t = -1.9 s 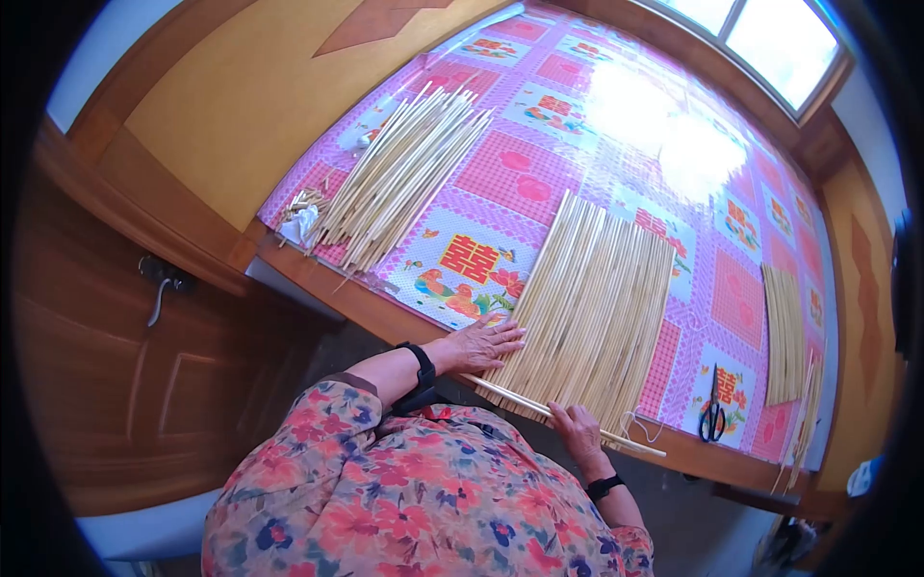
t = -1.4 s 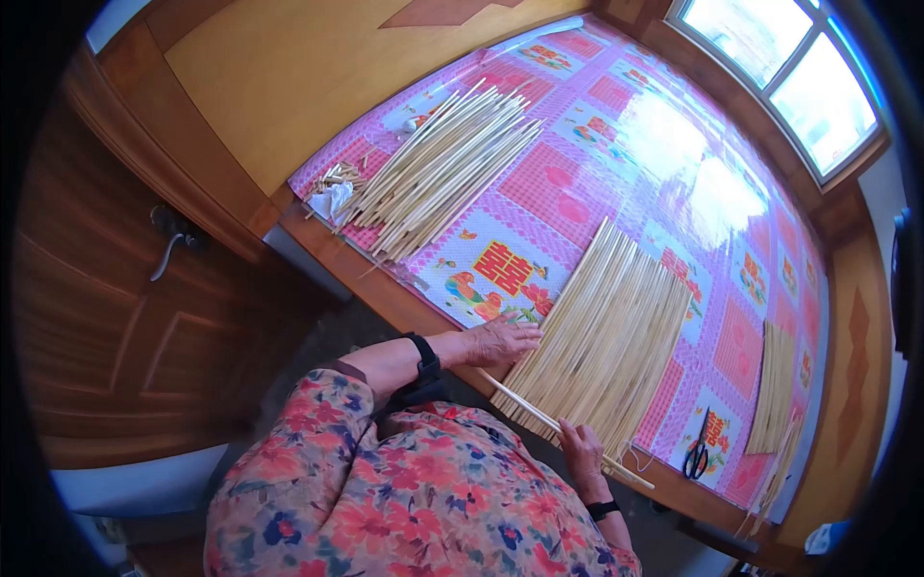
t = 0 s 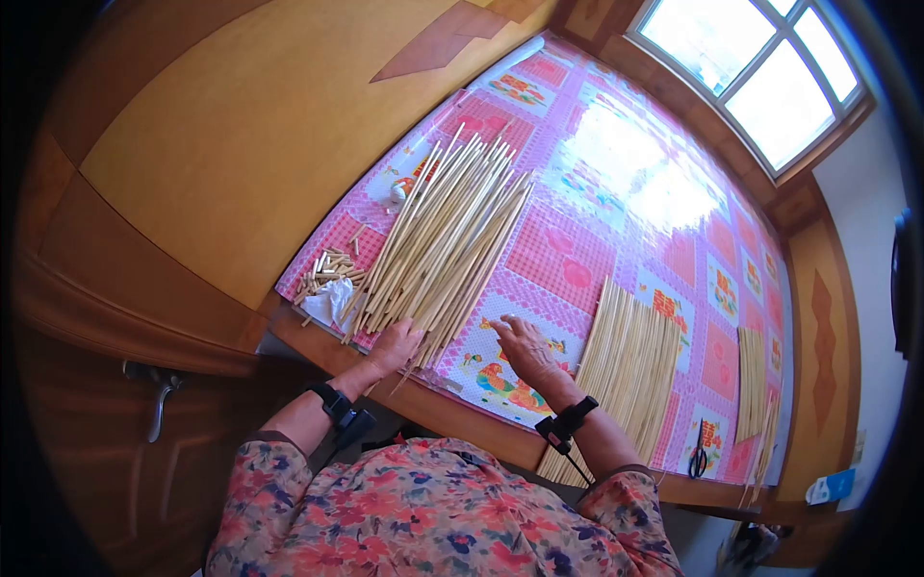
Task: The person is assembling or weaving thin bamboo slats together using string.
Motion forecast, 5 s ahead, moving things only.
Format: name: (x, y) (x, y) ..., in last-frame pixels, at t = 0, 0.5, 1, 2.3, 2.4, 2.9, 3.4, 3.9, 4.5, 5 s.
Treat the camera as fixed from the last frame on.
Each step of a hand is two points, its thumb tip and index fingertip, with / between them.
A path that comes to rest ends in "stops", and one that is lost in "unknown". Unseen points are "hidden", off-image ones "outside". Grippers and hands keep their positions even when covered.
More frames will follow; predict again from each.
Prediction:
left hand: (424, 332)/(417, 328) (463, 305)/(455, 294) (462, 308)/(468, 294) (556, 421)/(574, 399) (567, 425)/(584, 401) (576, 424)/(589, 399) (583, 429)/(581, 423) (518, 450)/(514, 446) (471, 411)/(474, 401) (449, 400)/(447, 384)
right hand: (503, 341)/(495, 322) (511, 378)/(513, 362) (520, 388)/(521, 373) (598, 429)/(620, 414) (615, 434)/(637, 419) unknown

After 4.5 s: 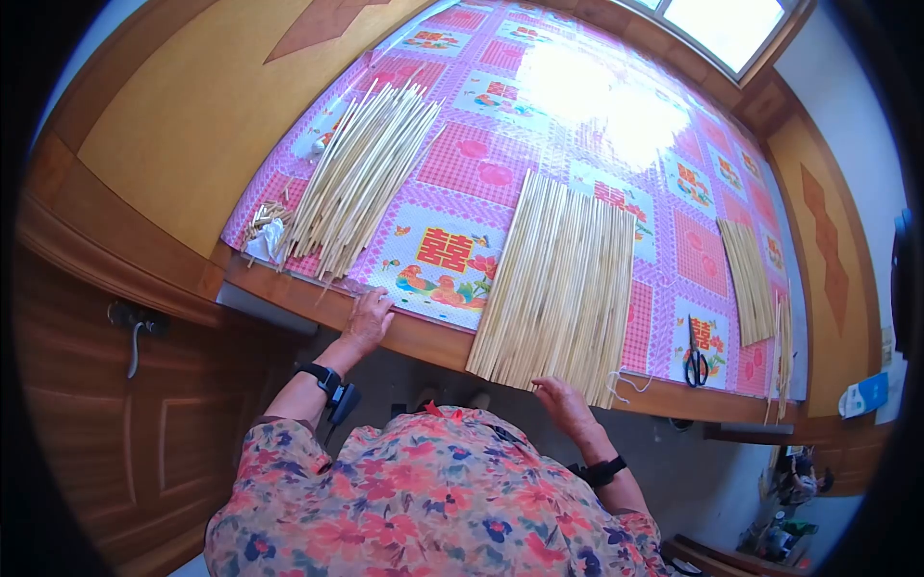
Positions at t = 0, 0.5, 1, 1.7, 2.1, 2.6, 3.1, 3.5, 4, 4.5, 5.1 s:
small bunch of thin bamboo sticks: hidden hidden hidden (405, 205) (408, 199) (413, 189) (416, 180) (419, 171) (409, 170) (398, 171) (383, 166)
left hand: (390, 313)/(390, 301) (370, 306)/(366, 291) (365, 267)/(364, 257) (379, 234)/(379, 225) (364, 219)/(372, 212) (374, 217)/(379, 203) (380, 216)/(381, 192) (379, 210)/(379, 186) (367, 205)/(370, 184) (366, 211)/(375, 203) (370, 215)/(381, 202)
right hand: (537, 391)/(535, 382) (539, 384)/(536, 375) (527, 363)/(524, 354) (447, 323)/(448, 314) (420, 255)/(422, 252) (399, 219)/(413, 221) (411, 214)/(415, 217) (414, 207)/(418, 211) (404, 198)/(408, 202) (389, 194)/(401, 199) (389, 193)/(396, 201)

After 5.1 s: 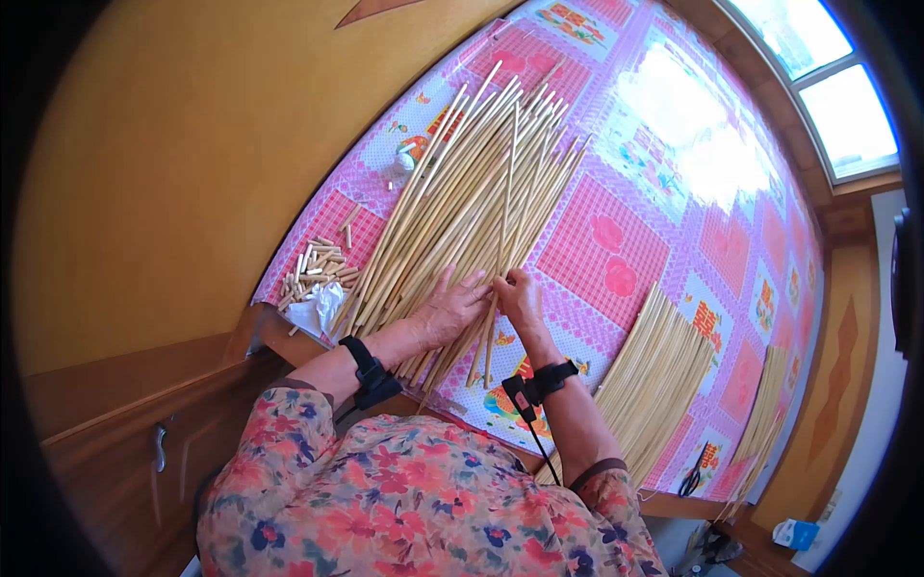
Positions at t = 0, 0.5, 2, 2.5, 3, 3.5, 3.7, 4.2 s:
small bunch of thin bamboo sticks: (504, 242) (580, 292) stops
left hand: (471, 309)/(487, 292) (422, 252)/(435, 231) (408, 227)/(404, 227) (430, 234)/(423, 226) (420, 228)/(418, 221) (417, 220)/(417, 225) (429, 236)/(422, 227) (433, 237)/(421, 228)
right hand: (498, 275)/(502, 282) (559, 305)/(560, 309) (558, 304)/(559, 309) stops

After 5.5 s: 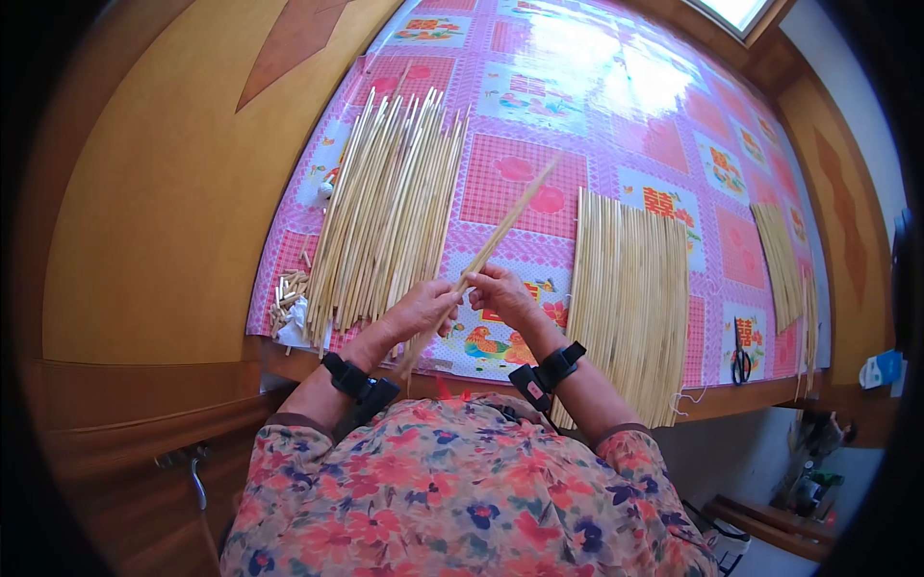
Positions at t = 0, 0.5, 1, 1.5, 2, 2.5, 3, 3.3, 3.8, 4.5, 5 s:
small bunch of thin bamboo sticks: (479, 263) (515, 317) (549, 337) (598, 378) (597, 387) (599, 400) (602, 411) (602, 416) (607, 418) (617, 412) (616, 409)
left hand: (457, 290)/(458, 301) (460, 359)/(465, 367) (498, 365)/(497, 356) (557, 366)/(578, 354) (556, 380)/(578, 365) (554, 395)/(572, 376) (535, 410)/(552, 398) (532, 416)/(550, 405) (535, 421)/(550, 410) (584, 368)/(597, 339) (582, 363)/(596, 336)
right hand: (472, 267)/(465, 271) (578, 261)/(565, 260) (606, 312)/(591, 318) (617, 389)/(621, 374) (615, 396)/(619, 382) (619, 408)/(623, 392) (623, 415)/(626, 400) (622, 419)/(627, 404) (622, 421)/(626, 408) (620, 415)/(624, 402) (619, 413)/(623, 399)

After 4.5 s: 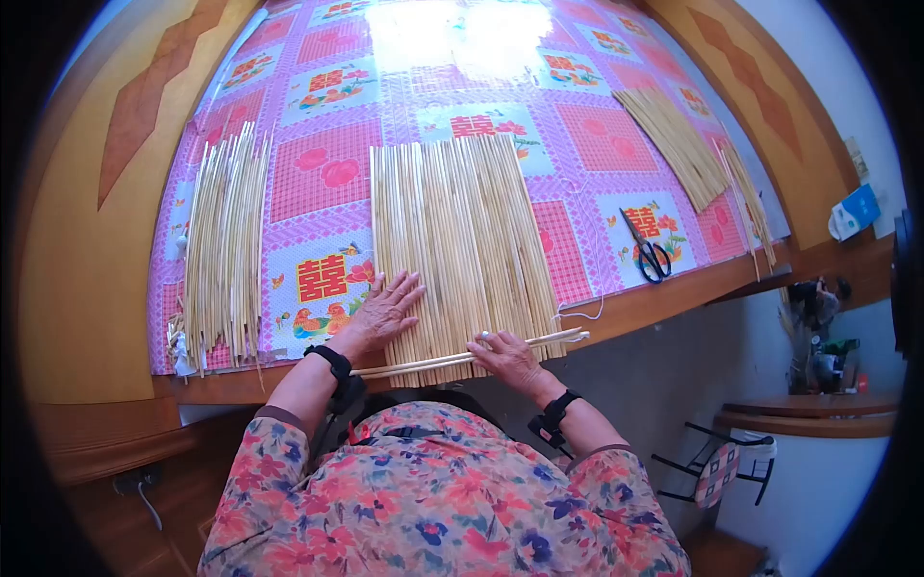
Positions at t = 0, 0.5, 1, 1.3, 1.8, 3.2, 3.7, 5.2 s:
small bunch of thin bamboo sticks: (469, 356) (468, 354) (471, 357) (468, 357) (438, 322) (443, 319) (440, 320) (252, 306)
left hand: (415, 319)/(420, 285) (411, 314)/(418, 282) (411, 313)/(417, 279) (402, 342)/(416, 315) (390, 341)/(406, 322) (390, 346)/(409, 321) (391, 348)/(407, 321) (260, 311)/(256, 302)
right hand: (478, 359)/(472, 342) (477, 358)/(471, 339) (478, 361)/(472, 344) (478, 360)/(472, 343) (474, 324)/(468, 308) (476, 320)/(468, 304) (477, 318)/(468, 304) (286, 303)/(269, 286)

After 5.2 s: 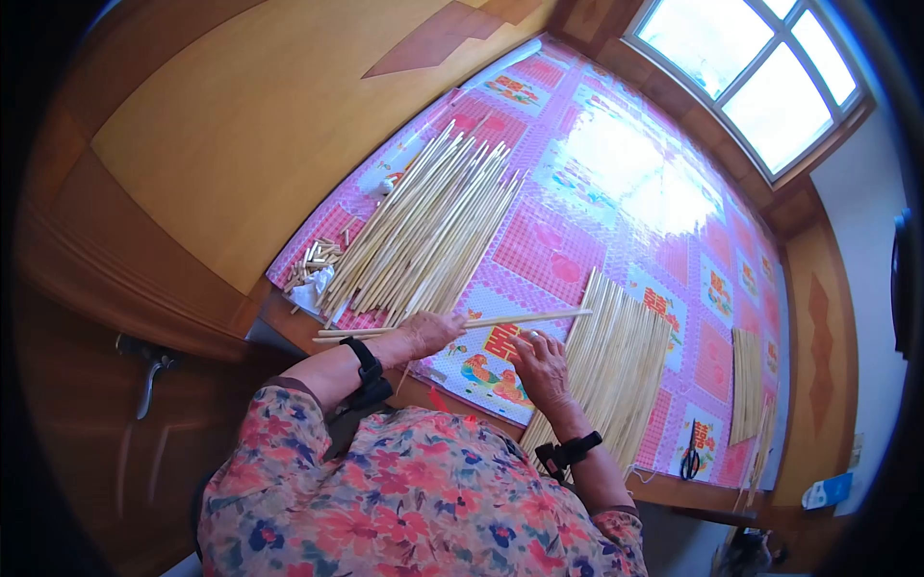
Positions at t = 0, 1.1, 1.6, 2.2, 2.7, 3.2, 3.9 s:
left hand: (463, 337)/(460, 323) (422, 234)/(423, 227) (491, 323)/(507, 303) (521, 433)/(540, 413) (562, 433)/(578, 412) (574, 425)/(589, 399) unknown
right hand: (513, 358)/(514, 338) (526, 400)/(527, 387) (535, 431)/(539, 419) (555, 451)/(564, 435) (580, 446)/(595, 425) (589, 434)/(607, 412) (621, 377)/(643, 362)

